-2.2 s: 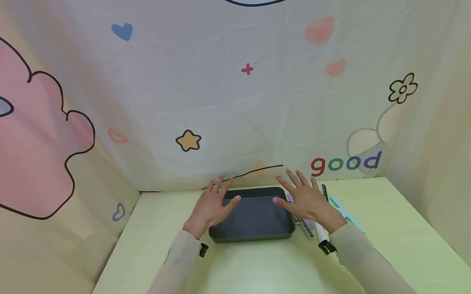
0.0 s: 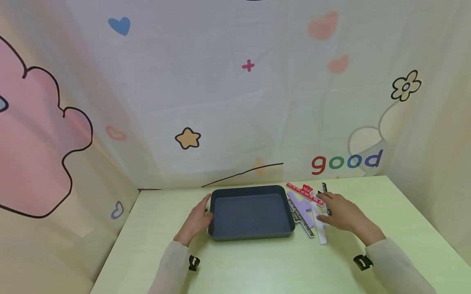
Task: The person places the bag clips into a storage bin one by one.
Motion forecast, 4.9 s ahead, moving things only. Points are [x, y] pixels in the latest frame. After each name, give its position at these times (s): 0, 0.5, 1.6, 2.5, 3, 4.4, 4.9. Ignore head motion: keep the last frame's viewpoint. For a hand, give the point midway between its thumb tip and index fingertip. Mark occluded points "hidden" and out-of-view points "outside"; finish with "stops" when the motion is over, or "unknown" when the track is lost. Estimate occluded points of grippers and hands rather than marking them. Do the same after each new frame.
white bag clip: [319, 224] [319, 224] [319, 224] [318, 224] [317, 219] [292, 199] [278, 203]
right hand: [313, 204] [318, 210] [319, 218] [316, 218] [316, 213] [294, 194] [281, 197]

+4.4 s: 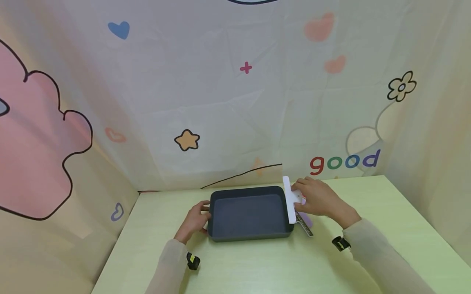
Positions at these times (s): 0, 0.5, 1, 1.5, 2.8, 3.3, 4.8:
white bag clip: [290, 199] [277, 203] [272, 200] [267, 204] [268, 214] stops
right hand: [293, 194] [280, 197] [276, 194] [271, 199] [270, 210] [271, 210] [297, 194]

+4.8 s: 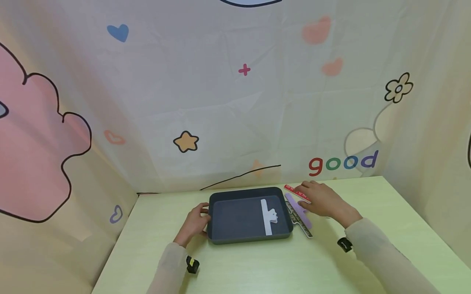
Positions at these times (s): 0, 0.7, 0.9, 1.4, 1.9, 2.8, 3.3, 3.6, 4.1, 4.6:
purple bag clip: [299, 211] [299, 211] [299, 211] [299, 211] [298, 208] [297, 204] [293, 201] [290, 198] [282, 196] [271, 196]
right hand: [296, 195] [300, 199] [300, 201] [298, 204] [297, 204] [298, 199] [296, 196] [293, 193] [286, 191] [275, 191]

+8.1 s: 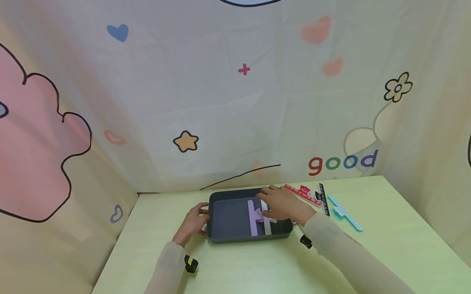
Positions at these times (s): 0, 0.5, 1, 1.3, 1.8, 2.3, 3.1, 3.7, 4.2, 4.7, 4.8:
right hand: [261, 202] [272, 193] [287, 193] [292, 200] [291, 210] [291, 212] [289, 212] [291, 213] [293, 206] [291, 198] [288, 196]

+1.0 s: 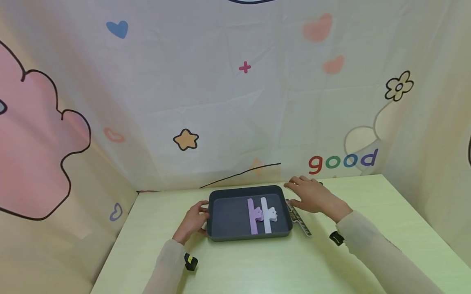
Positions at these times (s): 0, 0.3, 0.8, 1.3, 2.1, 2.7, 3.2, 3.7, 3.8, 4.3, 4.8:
dark patterned bag clip with white outline: [298, 218] [298, 218] [298, 218] [298, 218] [298, 218] [299, 217] [302, 215] [300, 205] [298, 203] [284, 196] [270, 196]
right hand: [287, 192] [292, 199] [291, 208] [290, 211] [289, 211] [290, 212] [293, 205] [291, 197] [289, 195] [278, 190] [264, 189]

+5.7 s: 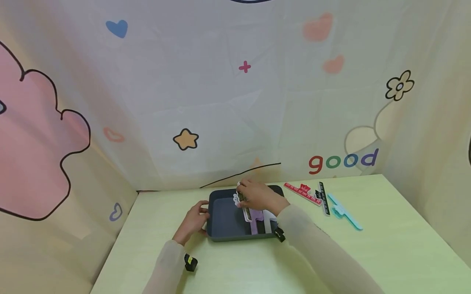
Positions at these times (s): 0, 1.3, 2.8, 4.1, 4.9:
dark patterned bag clip with white outline: [244, 203] [243, 217] stops
right hand: [240, 195] [240, 208] [252, 193] [301, 182] [323, 194]

